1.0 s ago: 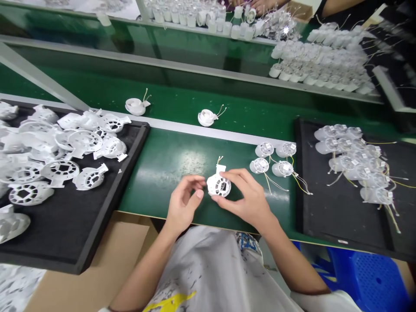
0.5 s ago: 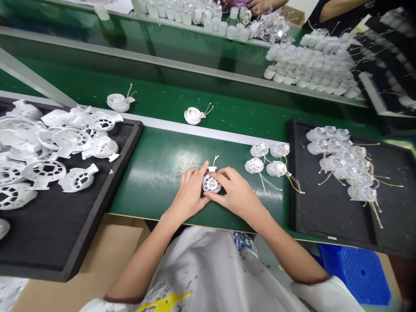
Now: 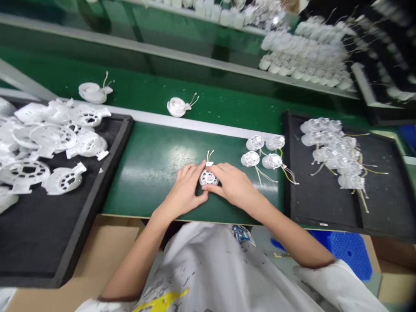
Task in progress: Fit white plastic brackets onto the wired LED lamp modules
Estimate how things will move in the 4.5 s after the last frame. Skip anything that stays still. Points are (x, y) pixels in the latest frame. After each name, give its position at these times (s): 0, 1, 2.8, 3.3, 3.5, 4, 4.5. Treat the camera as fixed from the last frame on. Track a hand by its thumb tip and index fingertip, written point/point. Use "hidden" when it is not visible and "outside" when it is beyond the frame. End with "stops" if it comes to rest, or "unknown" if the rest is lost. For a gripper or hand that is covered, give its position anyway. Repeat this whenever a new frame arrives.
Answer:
white plastic bracket: (209, 178) (181, 92) stops
wired LED lamp module: (209, 179) (179, 92) stops
white plastic bracket: hidden hidden (204, 204) (219, 180) (218, 182) (206, 176) (210, 170)
wired LED lamp module: (250, 159) (226, 178) (232, 182) (224, 182) (223, 184) (216, 179) (219, 180)
left hand: (204, 192)/(207, 166) (222, 182)/(222, 158) unknown
right hand: (204, 189)/(205, 173) (234, 188)/(234, 175) (213, 239)/(221, 204) (218, 189)/(223, 172) (217, 189)/(222, 173) (214, 186)/(223, 168) (232, 202)/(238, 180)

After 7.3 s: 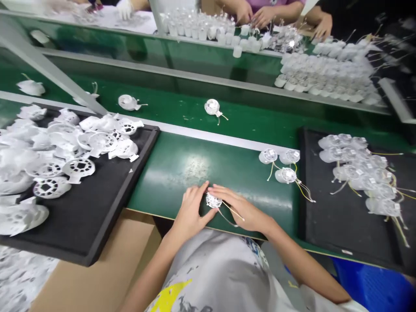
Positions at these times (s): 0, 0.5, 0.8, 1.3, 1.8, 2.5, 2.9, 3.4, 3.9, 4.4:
wired LED lamp module: (214, 199) (220, 198) (219, 198) (219, 199) (225, 197) stops
left hand: (215, 208)/(211, 183) (204, 200)/(214, 185) (212, 220)/(222, 202) (221, 234)/(227, 214) (224, 215)/(226, 196) (225, 214)/(225, 198) (222, 212)/(222, 195) (224, 207)/(215, 180) (223, 207)/(215, 181) (224, 207)/(220, 184)
right hand: (230, 208)/(211, 193) (234, 204)/(229, 194) (219, 212)/(222, 203) (231, 201)/(229, 197) (241, 209)/(233, 195) (223, 226)/(217, 208) (225, 223)/(221, 206) (223, 208)/(218, 194) (223, 207)/(216, 192) (232, 200)/(225, 187)

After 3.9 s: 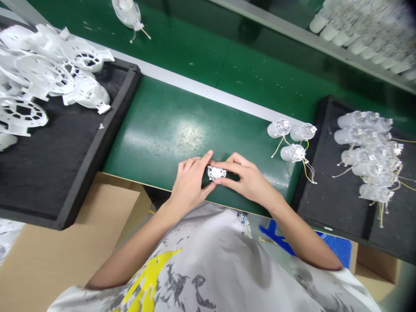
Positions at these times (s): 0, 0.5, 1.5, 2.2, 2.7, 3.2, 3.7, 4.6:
white plastic bracket: hidden hidden hidden hidden outside (176, 170) (244, 169) (212, 164)
white plastic bracket: hidden hidden hidden hidden outside (173, 164) (152, 122) (152, 117)
white plastic bracket: hidden hidden hidden hidden outside (172, 167) (152, 125) (149, 120)
left hand: (218, 180)/(212, 151) (218, 181)/(218, 155) (219, 179)/(218, 160) (135, 164)/(116, 138) outside (167, 169)/(179, 156) (164, 132)/(154, 107) (208, 177)/(210, 144)
right hand: (219, 182)/(212, 164) (230, 175)/(224, 159) (223, 180)/(226, 169) (217, 172)/(213, 168) (205, 182)/(208, 163) (174, 184)/(169, 157) (241, 175)/(248, 155) (207, 177)/(208, 158)

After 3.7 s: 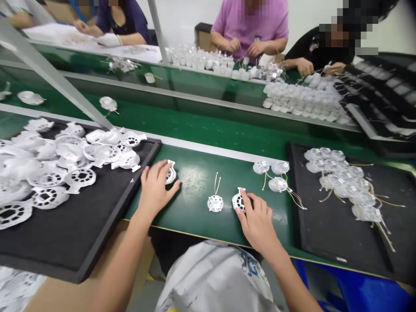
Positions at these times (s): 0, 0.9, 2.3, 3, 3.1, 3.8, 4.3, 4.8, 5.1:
wired LED lamp module: (215, 204) (215, 202) (235, 132) (206, 135) stops
white plastic bracket: (240, 201) (214, 198) (239, 132) (207, 135) stops
white plastic bracket: (168, 172) (168, 169) (168, 169) (168, 169) (168, 169) (171, 171) (225, 196) (252, 194) (233, 189)
white plastic bracket: (168, 175) (166, 171) (166, 171) (166, 171) (166, 171) (169, 175) (201, 195) (171, 178) (171, 178)
wired LED lamp module: (261, 166) (261, 166) (260, 165) (231, 193) stops
left hand: (177, 179)/(172, 163) (213, 213)/(211, 184) (236, 139)/(233, 131) (234, 200)/(236, 186) (234, 199)/(236, 185) (179, 177)/(175, 174) (193, 195)/(194, 193) (187, 188)/(170, 170) (229, 201)/(229, 176)
right hand: (240, 207)/(242, 189) (212, 212)/(211, 195) (255, 165)/(257, 160) (261, 187)/(256, 177) (247, 191)/(243, 183) (236, 198)/(231, 190) (224, 211)/(230, 184) (247, 202)/(250, 185) (229, 199)/(232, 182)

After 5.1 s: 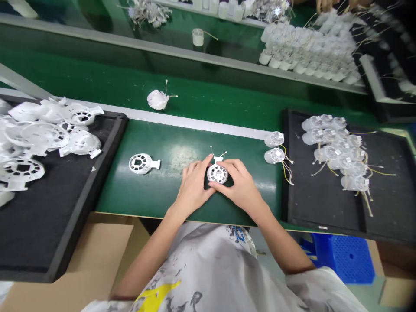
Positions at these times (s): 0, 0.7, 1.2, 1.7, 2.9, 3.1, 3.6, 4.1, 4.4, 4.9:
white plastic bracket: (217, 172) (232, 175) (211, 108) stops
white plastic bracket: (142, 163) (142, 163) (142, 163) (142, 163) (142, 163) (142, 163) (142, 163) (142, 166) (193, 201) (220, 181)
wired LED lamp module: (217, 175) (231, 177) (210, 108) stops
wired LED lamp module: (274, 155) (274, 155) (234, 172) (223, 181) (224, 186) (223, 185) stops
left hand: (215, 184)/(213, 156) (229, 171)/(228, 163) (225, 140)/(225, 122) (228, 187)/(236, 176) (231, 196)/(231, 180) (222, 195)/(227, 177) (222, 191)/(223, 175) (155, 179)/(154, 158) (196, 204)/(190, 184) (217, 191)/(211, 160)
right hand: (213, 183)/(216, 164) (224, 186)/(230, 164) (245, 183)/(243, 167) (237, 185)/(233, 182) (240, 185)/(237, 181) (233, 191)/(232, 179) (219, 187)/(219, 182) (224, 196)/(219, 190) (195, 220)/(199, 189) (219, 193)/(218, 172)

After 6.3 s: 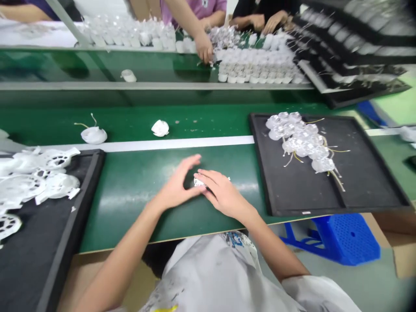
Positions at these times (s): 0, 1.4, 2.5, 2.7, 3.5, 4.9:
wired LED lamp module: (200, 182) (197, 198) hidden hidden (197, 196) (212, 197)
white plastic bracket: hidden hidden (127, 190) (169, 210) (222, 181) (212, 194)
white plastic bracket: hidden hidden (109, 196) (138, 228) (118, 199) (138, 195)
left hand: (200, 178)/(196, 154) (202, 206)/(201, 190) (121, 199)/(121, 192) (155, 213)/(164, 208) (171, 204)/(152, 189) (210, 193)/(209, 185)
right hand: (206, 189)/(197, 175) (196, 204)/(196, 196) (170, 217)/(152, 207) (179, 219)/(155, 219) (218, 191)/(219, 173) (202, 214)/(209, 186)

